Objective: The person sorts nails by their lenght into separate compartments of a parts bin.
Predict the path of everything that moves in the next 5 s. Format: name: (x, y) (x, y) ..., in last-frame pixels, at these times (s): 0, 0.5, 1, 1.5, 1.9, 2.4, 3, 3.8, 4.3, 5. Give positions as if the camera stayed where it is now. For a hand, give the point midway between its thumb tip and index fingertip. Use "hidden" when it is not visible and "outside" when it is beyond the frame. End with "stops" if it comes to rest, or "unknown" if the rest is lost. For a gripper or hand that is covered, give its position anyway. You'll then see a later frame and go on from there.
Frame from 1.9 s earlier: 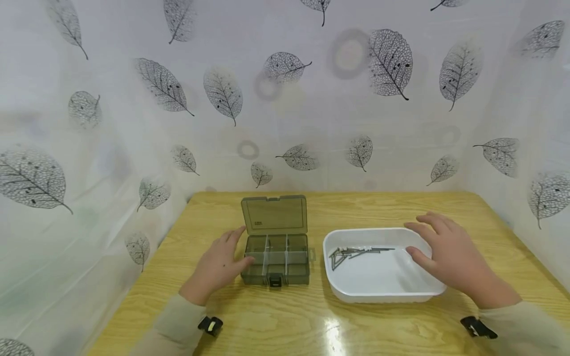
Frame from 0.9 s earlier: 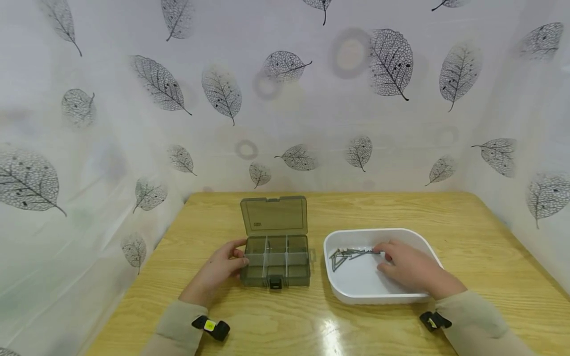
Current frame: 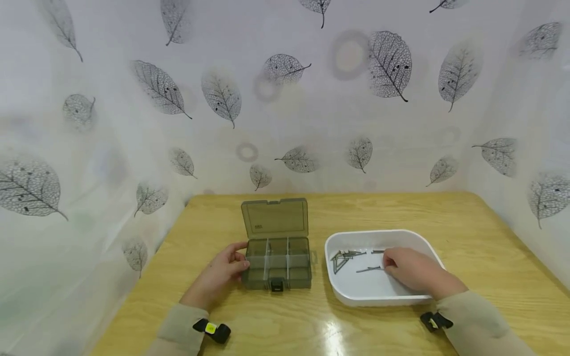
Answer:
metal nail: (371, 268) (379, 254) (371, 240) (325, 250) (304, 258) (296, 275) stops
metal nail: hidden hidden hidden hidden hidden hidden hidden (382, 252) (383, 266) (379, 256)
right hand: (386, 269) (388, 258) (378, 244) (333, 252) (310, 261) (311, 260) (348, 255) (384, 258) (384, 267) (380, 258)

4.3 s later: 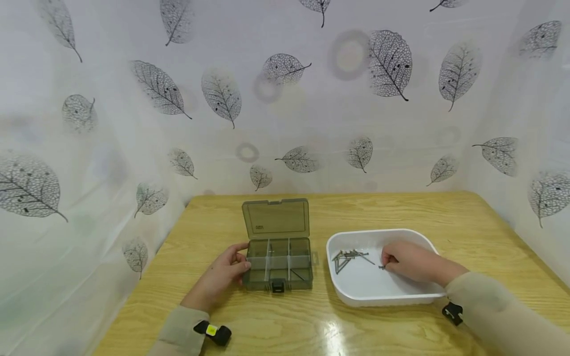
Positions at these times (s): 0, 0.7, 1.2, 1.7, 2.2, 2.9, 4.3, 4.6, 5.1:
metal nail: (384, 266) (380, 256) (355, 253) (313, 254) (300, 257) (304, 278) stops
right hand: (385, 266) (382, 257) (356, 253) (313, 257) (298, 259) (308, 257) (386, 267) stops

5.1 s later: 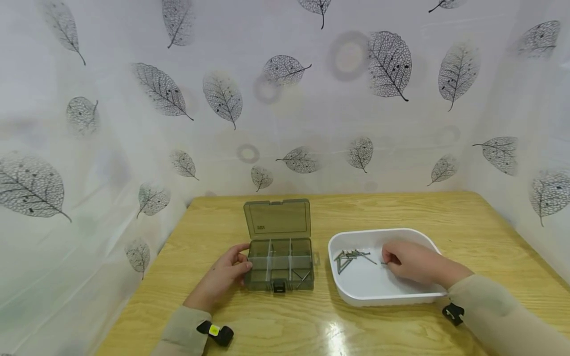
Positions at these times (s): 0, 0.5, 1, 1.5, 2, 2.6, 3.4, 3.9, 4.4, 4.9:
metal nail: (386, 263) (370, 260) (353, 256) (323, 258) (300, 249) (297, 238) hidden hidden hidden hidden

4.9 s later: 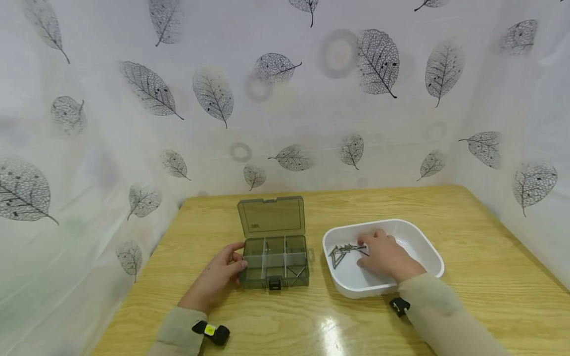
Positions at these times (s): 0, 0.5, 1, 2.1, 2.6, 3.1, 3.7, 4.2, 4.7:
metal nail: hidden hidden (356, 244) (351, 240) (317, 233) (296, 237) hidden hidden hidden
right hand: (358, 253) (359, 247) (359, 248) (355, 245) (322, 236) (300, 238) (309, 238) (338, 242) (356, 249)

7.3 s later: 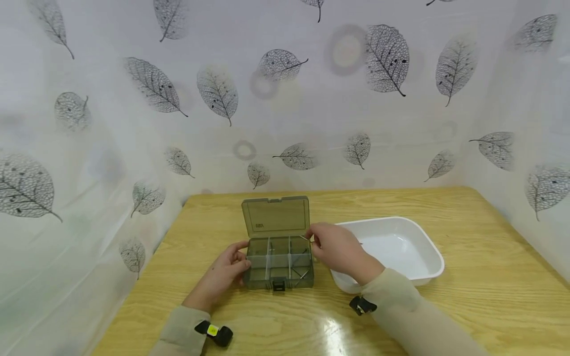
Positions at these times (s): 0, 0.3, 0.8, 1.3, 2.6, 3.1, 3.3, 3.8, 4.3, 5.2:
metal nail: hidden hidden hidden hidden (349, 251) (358, 256) (361, 260) (356, 251) (330, 250) hidden
right hand: (310, 241) (301, 239) (306, 239) (326, 241) (357, 256) (370, 260) (373, 261) (365, 253) (339, 252) (317, 253)

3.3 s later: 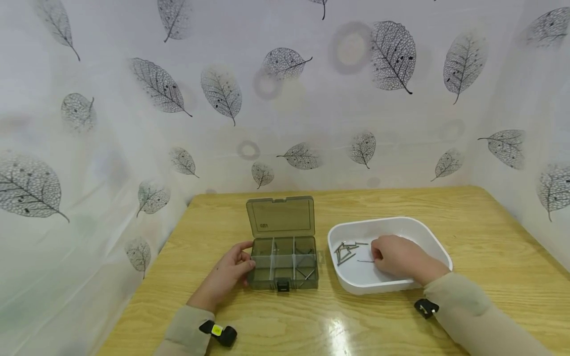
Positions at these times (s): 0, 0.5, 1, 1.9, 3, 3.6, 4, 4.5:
metal nail: (366, 261) (362, 252) (335, 250) hidden hidden hidden hidden hidden
metal nail: (347, 258) (347, 258) hidden hidden (346, 258) (351, 270) (352, 267) (350, 252)
right hand: (378, 261) (370, 254) (344, 252) (322, 253) (354, 261) (360, 270) (363, 266) (358, 253)

